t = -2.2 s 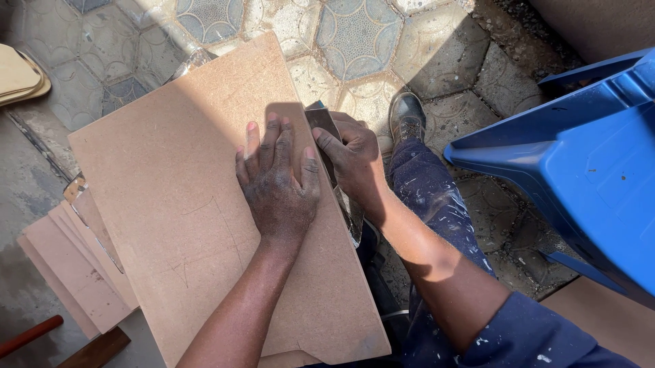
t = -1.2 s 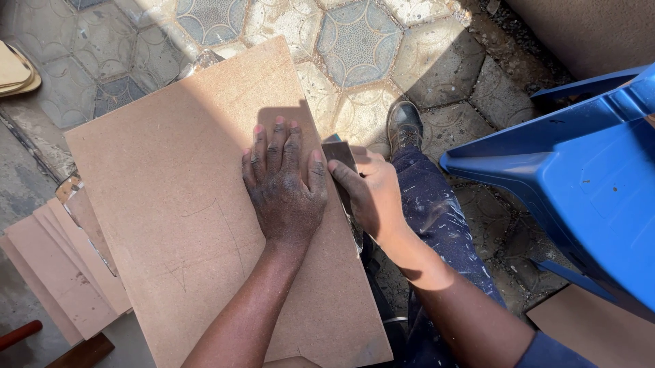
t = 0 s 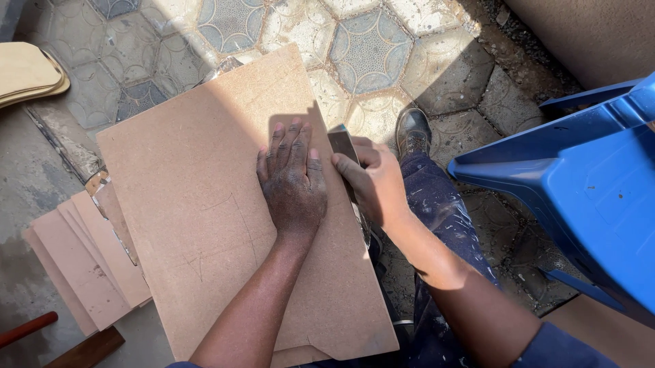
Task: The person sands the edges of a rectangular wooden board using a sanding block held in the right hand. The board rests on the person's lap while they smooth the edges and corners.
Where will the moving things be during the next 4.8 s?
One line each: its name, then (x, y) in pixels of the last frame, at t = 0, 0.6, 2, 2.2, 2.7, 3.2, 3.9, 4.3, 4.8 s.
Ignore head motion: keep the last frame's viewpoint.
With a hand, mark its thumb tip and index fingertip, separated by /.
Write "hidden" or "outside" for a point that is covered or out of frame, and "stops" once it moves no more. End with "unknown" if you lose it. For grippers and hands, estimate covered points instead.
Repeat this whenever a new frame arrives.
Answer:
large rectangular wooden board: (246, 217) (249, 224) (236, 213) (235, 219) (219, 216) (228, 221) (234, 216) (235, 217) (230, 208)
folded sandpaper sanding block: (344, 153) (387, 217) (362, 154) (364, 225) (321, 138) (314, 134) (381, 249) (373, 275) (387, 216)
left hand: (312, 150)/(309, 125) (342, 195)/(321, 165) (336, 182)/(315, 153) (321, 183)/(310, 155) (299, 215)/(284, 166) (309, 186)/(283, 158) (340, 276)/(320, 243) (362, 302)/(334, 242) (371, 262)/(341, 209)
right hand: (330, 155)/(337, 171) (369, 218)/(369, 210) (346, 173)/(341, 156) (362, 244)/(369, 200) (305, 141)/(341, 109) (296, 137)/(331, 97) (355, 260)/(406, 208) (372, 278)/(411, 229) (384, 218)/(421, 176)

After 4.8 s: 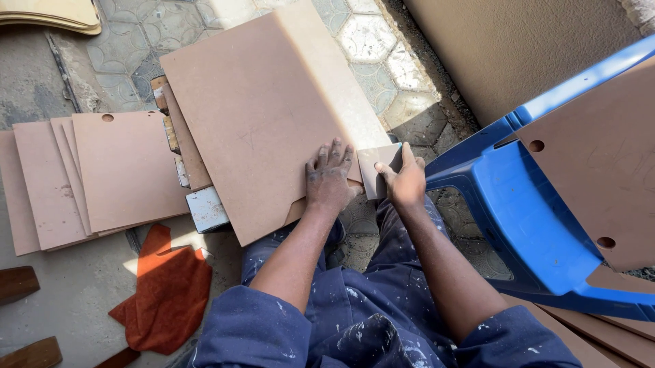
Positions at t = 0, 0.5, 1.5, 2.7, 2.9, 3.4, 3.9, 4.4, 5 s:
large rectangular wooden board: (274, 125) (256, 116) (261, 121) (268, 122) (272, 123) (276, 124) (279, 127) (271, 138) (271, 137)
folded sandpaper sanding block: (378, 167) (371, 103) (375, 153) (394, 177) (386, 179) (380, 158) (383, 124) (379, 120) (376, 121)
left hand: (363, 191)/(351, 149) (349, 156)/(338, 127) (358, 123)/(337, 97) (354, 153)/(338, 121) (358, 154)/(343, 124) (363, 154)/(347, 124) (356, 150)/(343, 136) (376, 65)/(358, 80) (367, 59)/(359, 82)
right hand: (377, 164)/(405, 143) (371, 101)/(397, 76) (346, 144)/(374, 138) (386, 184)/(383, 179) (372, 186)/(370, 177) (378, 148)/(380, 146) (384, 121)/(384, 111) (376, 117)/(379, 105) (375, 119)/(378, 107)

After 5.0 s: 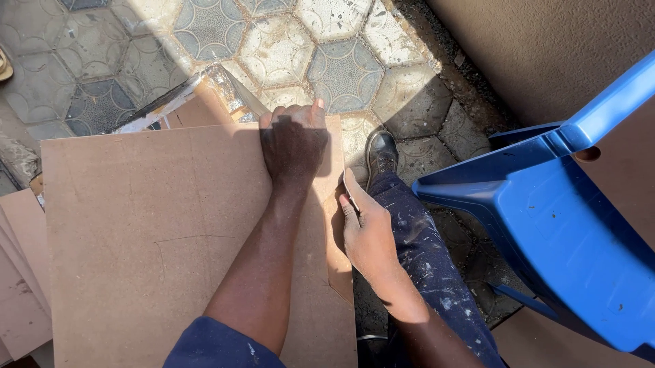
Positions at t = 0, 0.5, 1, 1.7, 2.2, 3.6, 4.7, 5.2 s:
folded sandpaper sanding block: (347, 194) (350, 188) (344, 131) (346, 184) (347, 137) (358, 161) (347, 159) (347, 127)
left hand: (317, 96)/(316, 126) (320, 100)/(312, 131) (312, 123)/(303, 134) (332, 113)/(318, 141) (323, 109)/(315, 137) (316, 93)/(310, 122) (308, 105)/(309, 132) (317, 109)/(307, 127)
right hand: (344, 196)/(346, 169) (355, 195)/(348, 161) (336, 117)/(351, 101) (339, 176)/(355, 157) (342, 127)/(353, 114) (352, 124)/(318, 136) (331, 141)/(367, 126) (342, 93)/(328, 107)

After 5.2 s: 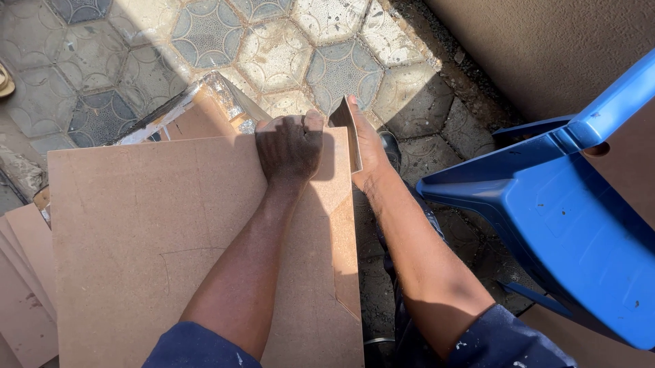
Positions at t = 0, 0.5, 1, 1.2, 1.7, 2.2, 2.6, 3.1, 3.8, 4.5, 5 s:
folded sandpaper sanding block: (348, 131) (362, 194) (362, 180) (366, 197) (364, 180) (362, 144) (366, 192) (366, 203) (361, 169) (336, 120) (342, 152)
left hand: (316, 114)/(308, 133) (311, 112)/(311, 137) (320, 111)/(313, 137) (316, 114)/(312, 136) (314, 117)/(312, 136) (317, 120)/(309, 139) (319, 123)/(308, 133) (320, 125)/(305, 126) (307, 102)/(308, 124) (300, 97)/(311, 136) (304, 104)/(311, 134)
right hand: (342, 97)/(328, 112) (351, 175)/(355, 177) (357, 170)/(349, 163) (357, 194)/(348, 188) (361, 175)/(355, 182) (357, 135)/(353, 144) (359, 185)/(355, 196) (356, 190)/(356, 215) (362, 139)/(336, 145) (320, 111)/(342, 90) (335, 145)/(355, 117)

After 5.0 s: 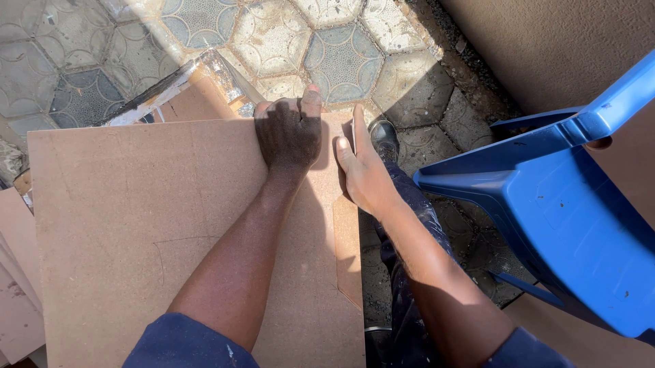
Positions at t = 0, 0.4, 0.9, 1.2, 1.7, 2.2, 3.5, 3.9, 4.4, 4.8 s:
folded sandpaper sanding block: (348, 138) (370, 146) (369, 191) (366, 141) (353, 136) (352, 156) (360, 132) (356, 113) (358, 119) (360, 187)
left hand: (309, 86)/(315, 119) (306, 82)/(314, 118) (307, 80)/(316, 116) (310, 84)/(317, 119) (312, 89)/(314, 119) (323, 105)/(311, 118) (321, 97)/(315, 122) (334, 95)/(322, 113) (332, 102)/(314, 117) (328, 101)/(314, 118)
right hand: (342, 130)/(362, 101) (393, 105)/(347, 109) (370, 157)/(338, 167) (370, 105)/(340, 105) (356, 101)/(336, 107) (361, 123)/(356, 139) (357, 101)/(365, 105) (336, 99)/(366, 74) (340, 100)/(369, 86) (357, 149)/(342, 144)

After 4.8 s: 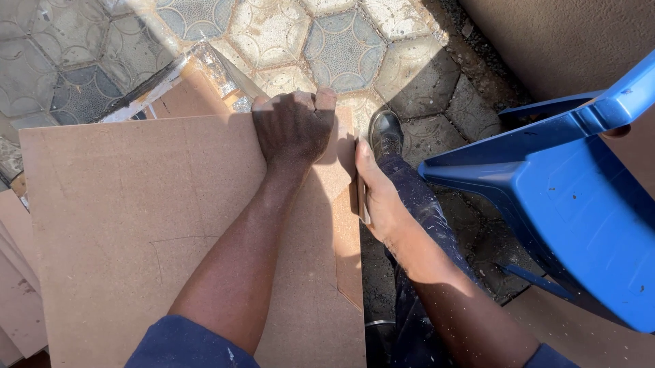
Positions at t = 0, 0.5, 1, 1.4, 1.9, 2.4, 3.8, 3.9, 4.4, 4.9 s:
large rectangular wooden board: (196, 243) (203, 245) (193, 245) (182, 223) (183, 227) (174, 237) (164, 238) stops
folded sandpaper sanding block: (362, 184) (365, 226) (371, 276) (357, 263) (362, 302) (345, 266) (334, 201) (336, 208) (346, 204) (346, 190)
left hand: (327, 94)/(313, 111) (320, 112)/(317, 123) (337, 243)/(296, 209) (325, 222)/(288, 189) (326, 230)/(290, 194) (314, 258)/(287, 212) (307, 192)/(251, 158) stops
right hand: (358, 144)/(343, 139) (358, 204)/(349, 174) (368, 258)/(362, 221) (341, 248)/(330, 234) (341, 282)/(353, 236) (338, 275)/(345, 266) (311, 216)/(343, 189) (312, 223)/(344, 171) (312, 212)/(346, 172) (316, 190)/(356, 168)

